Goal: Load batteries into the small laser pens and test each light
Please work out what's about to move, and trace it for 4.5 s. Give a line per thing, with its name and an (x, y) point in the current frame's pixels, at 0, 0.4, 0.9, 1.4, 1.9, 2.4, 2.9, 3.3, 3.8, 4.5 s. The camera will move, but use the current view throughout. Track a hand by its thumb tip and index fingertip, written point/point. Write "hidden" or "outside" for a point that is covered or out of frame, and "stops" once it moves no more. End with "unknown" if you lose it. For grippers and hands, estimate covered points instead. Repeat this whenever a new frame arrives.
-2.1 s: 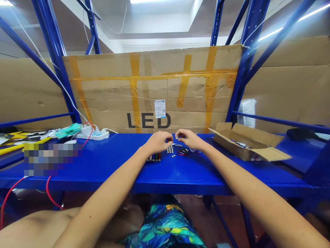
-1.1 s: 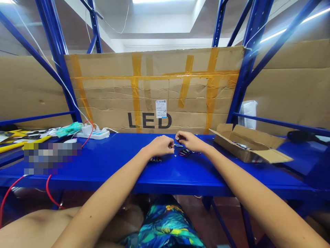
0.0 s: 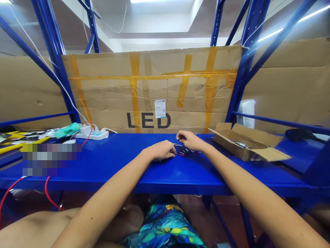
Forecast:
red laser pen: (179, 139) (179, 140) (176, 140) (176, 140) (161, 131) (161, 130) (165, 132) (166, 131) (167, 134) (167, 135)
silver button battery: (175, 156) (174, 161) (173, 138) hidden hidden hidden hidden hidden hidden hidden
left hand: (174, 155)/(176, 158) (173, 162)/(173, 161) (172, 142)/(174, 142) (173, 138)/(175, 135) (160, 125)/(161, 126) (161, 128)/(163, 128) (167, 132)/(168, 133) (166, 131)/(167, 137) (168, 134)/(169, 135) (168, 135)/(168, 137)
right hand: (182, 140)/(178, 140) (182, 141)/(177, 141) (179, 142)/(176, 141) (175, 140)/(174, 135) (167, 141)/(166, 142) (167, 138)/(166, 139) (168, 131)/(170, 132) (167, 132)/(170, 133) (166, 133)/(170, 135) (168, 135)/(171, 135)

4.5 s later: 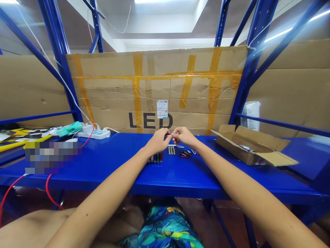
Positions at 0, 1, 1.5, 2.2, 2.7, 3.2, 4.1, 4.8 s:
pen end cap with clip: hidden hidden (181, 154) (178, 140) (175, 136) (174, 134) hidden hidden
right hand: (170, 136)/(173, 137) (170, 135)/(174, 137) (185, 157)/(184, 157) (176, 141)/(179, 143) (174, 136)/(179, 140) (173, 134)/(179, 137) (175, 133)/(173, 138) (175, 134)/(172, 130)

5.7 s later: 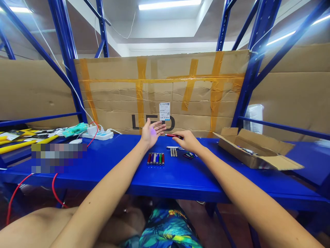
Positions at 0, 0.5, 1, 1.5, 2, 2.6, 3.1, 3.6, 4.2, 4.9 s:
left hand: (149, 117)/(162, 122) (150, 117)/(164, 123) (151, 117)/(164, 124) (152, 117)/(164, 123) (151, 117)/(164, 123) (151, 118)/(164, 124) (152, 118)/(164, 125) (152, 118)/(164, 124) (152, 118)/(164, 124) (160, 122)/(166, 128)

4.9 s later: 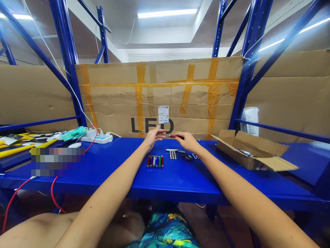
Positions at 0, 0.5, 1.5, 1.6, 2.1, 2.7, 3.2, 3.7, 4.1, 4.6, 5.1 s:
red laser pen: (175, 136) (171, 142) (171, 148) stops
red laser pen: (162, 161) (162, 161) (162, 161) (162, 161) (162, 161) (162, 161) (162, 161) (162, 161) (162, 161) (167, 163) (183, 159)
left hand: (160, 125)/(165, 131) (168, 144)/(169, 143) (166, 147)/(168, 147) (165, 148)/(168, 148) (169, 148)/(169, 149) (170, 150)/(171, 149) (170, 149)/(171, 149) (165, 145)/(167, 146) (161, 153)/(161, 154) (161, 153)/(162, 153) (170, 154)/(172, 155)
right hand: (176, 138)/(170, 137) (172, 143)/(167, 142) (177, 147)/(174, 148) (177, 147)/(175, 148) (180, 148)/(177, 149) (181, 148)/(178, 149) (182, 150)/(178, 150) (183, 148)/(180, 150) (174, 147)/(169, 150) (170, 159)/(165, 165) (189, 166)/(185, 165)

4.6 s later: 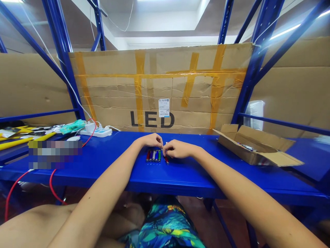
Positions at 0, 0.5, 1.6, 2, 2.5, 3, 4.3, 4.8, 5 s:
red laser pen: (167, 157) (183, 153) (178, 138) stops
left hand: (161, 147)/(162, 147) (170, 148)/(172, 149) (167, 150)/(170, 151) (166, 152)/(167, 151) (170, 139)/(172, 139) (171, 138)/(173, 137) (167, 149)/(167, 150) (170, 144)/(171, 144) (173, 138)/(173, 138)
right hand: (170, 154)/(165, 159) (190, 161)/(186, 160) (178, 143)/(176, 134) (180, 142)/(178, 141) (179, 142)/(179, 142) (178, 142)/(177, 142) (181, 140)/(176, 140) (181, 141)/(177, 141) (181, 142)/(178, 142)

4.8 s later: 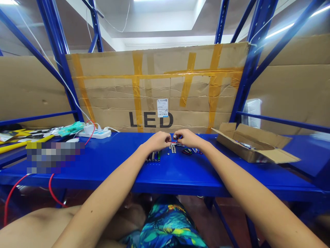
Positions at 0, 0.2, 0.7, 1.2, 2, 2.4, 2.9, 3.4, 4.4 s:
silver button battery: (168, 154) (168, 154) (168, 154) (168, 154) (172, 135) hidden hidden hidden hidden
left hand: (169, 143)/(170, 144) (172, 137)/(172, 138) (171, 138)/(174, 138) (167, 155)/(169, 155) (170, 138)/(173, 139) (160, 147)/(160, 147) (160, 143)/(161, 144) (169, 135)/(170, 136) (171, 133)/(170, 136)
right hand: (180, 140)/(176, 141) (180, 142)/(177, 142) (180, 141)/(177, 141) (181, 141)/(175, 141) (177, 142)/(175, 143) (177, 142)/(173, 142) (177, 142)/(172, 143) (174, 138)/(170, 138) (175, 136)/(173, 135)

